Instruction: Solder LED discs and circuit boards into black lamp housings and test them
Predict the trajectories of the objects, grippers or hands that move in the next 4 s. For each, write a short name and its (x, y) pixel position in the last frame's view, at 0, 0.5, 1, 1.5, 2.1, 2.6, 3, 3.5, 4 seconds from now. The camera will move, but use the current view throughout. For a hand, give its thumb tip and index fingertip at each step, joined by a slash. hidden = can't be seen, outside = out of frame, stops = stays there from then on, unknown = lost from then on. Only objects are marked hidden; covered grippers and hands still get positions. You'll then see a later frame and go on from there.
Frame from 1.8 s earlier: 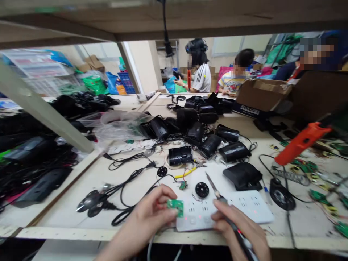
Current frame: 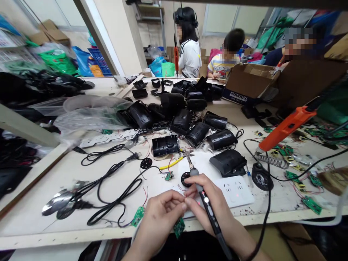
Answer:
soldering iron: (206, 202) (212, 198) (213, 202) (214, 202) (204, 191) (202, 188) (238, 205) (231, 220) (227, 216)
green circuit board with red wires: (179, 227) (182, 229) (179, 249) (178, 242) hidden hidden hidden (172, 233) (172, 233)
left hand: (189, 203)/(187, 204) (189, 202)/(185, 205) (187, 205)/(189, 213) (192, 206)/(186, 212) (181, 197)/(180, 206) (180, 194)/(181, 201) stops
right hand: (192, 199)/(187, 182) (194, 196)/(194, 181) (193, 200)/(194, 186) (194, 197)/(194, 184) (199, 189)/(191, 174) (196, 186)/(188, 173) (230, 209)/(216, 187) (212, 211)/(204, 204) (208, 206)/(201, 200)

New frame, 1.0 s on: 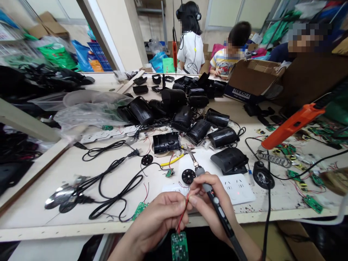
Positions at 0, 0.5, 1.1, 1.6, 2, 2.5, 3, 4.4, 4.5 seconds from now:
soldering iron: (214, 200) (215, 200) (205, 188) (202, 185) (240, 203) (232, 218) (228, 214) (236, 224) (235, 224)
green circuit board with red wires: (179, 246) (178, 238) hidden hidden hidden (172, 229) (172, 229) hidden hidden
left hand: (188, 203)/(189, 210) (193, 204)/(186, 209) (182, 194)/(180, 202) (180, 191)/(181, 198) (178, 191)/(180, 197) (178, 191)/(179, 198) (178, 190)/(179, 197) (179, 189)/(182, 196) (180, 189)/(183, 194)
right hand: (194, 198)/(195, 183) (195, 195)/(195, 181) (200, 186)/(191, 171) (197, 184)/(189, 170) (231, 207)/(218, 185) (213, 208)/(205, 201) (209, 204)/(202, 197) (220, 217)/(212, 210) (221, 218)/(213, 210)

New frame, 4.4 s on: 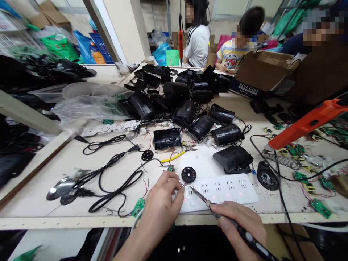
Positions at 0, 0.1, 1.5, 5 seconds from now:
soldering iron: (238, 227) (238, 227) (225, 220) (229, 206)
black power cord with plug: (114, 188) (114, 188) (114, 188) (99, 174)
left hand: (180, 187)/(182, 194) (180, 187)/(183, 192) (180, 187)/(181, 193) (133, 183)/(144, 180)
right hand: (221, 219)/(213, 210) (222, 219)/(214, 210) (210, 208)/(200, 204) (214, 200)/(209, 190)

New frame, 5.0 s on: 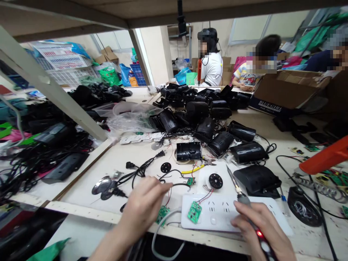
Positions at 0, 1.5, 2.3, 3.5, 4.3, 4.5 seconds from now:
soldering iron: (254, 226) (223, 216) (221, 213) (223, 215) (242, 224) (257, 229)
black power cord with plug: (139, 175) (147, 191) stops
left hand: (162, 188)/(171, 186) (198, 199)/(204, 200) (196, 201)/(194, 210) (199, 210)/(194, 222) (198, 212)/(195, 222) (198, 208)/(193, 219)
right hand: (238, 217)/(232, 206) (206, 202)/(207, 191) (207, 200)/(205, 189) (211, 200)/(208, 191) (223, 209)/(224, 201) (236, 211)/(237, 204)

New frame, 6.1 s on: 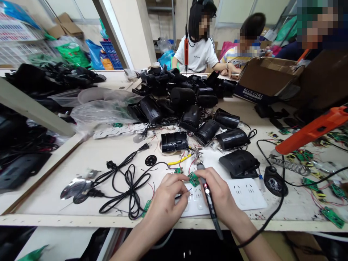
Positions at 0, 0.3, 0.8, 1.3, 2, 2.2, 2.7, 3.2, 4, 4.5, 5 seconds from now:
soldering iron: (207, 191) (208, 191) (231, 207) (239, 226) (236, 225) (235, 225) (233, 224) (234, 224) (236, 224) (240, 221) (240, 220)
black power cord with plug: (129, 189) (130, 189) (132, 188) (136, 187) stops
left hand: (185, 192)/(187, 199) (189, 193)/(193, 200) (190, 186)/(193, 191) (192, 185)/(193, 190) (192, 186)/(194, 191) stops
right hand: (204, 183)/(194, 175) (206, 183)/(194, 177) (217, 195)/(216, 188) (228, 224)/(222, 209) (227, 223)/(219, 213) (226, 222)/(217, 211) (221, 222)/(215, 213) (223, 221)/(216, 212) (224, 220)/(218, 212) (228, 217)/(222, 208) (227, 217)/(221, 208)

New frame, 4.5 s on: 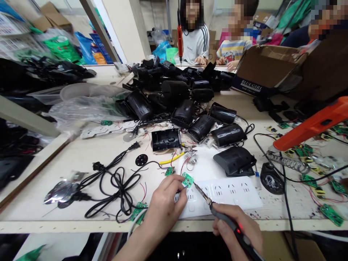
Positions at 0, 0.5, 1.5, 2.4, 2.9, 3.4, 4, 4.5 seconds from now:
soldering iron: (233, 225) (232, 225) (227, 221) (225, 221) (226, 224) (223, 223) (224, 224) (236, 229)
right hand: (219, 221)/(214, 211) (219, 221)/(213, 210) (214, 219)/(208, 210) (213, 216)/(206, 210) (216, 219)/(207, 212) (213, 219)/(203, 213) (214, 221)/(206, 213) (223, 227)/(216, 214)

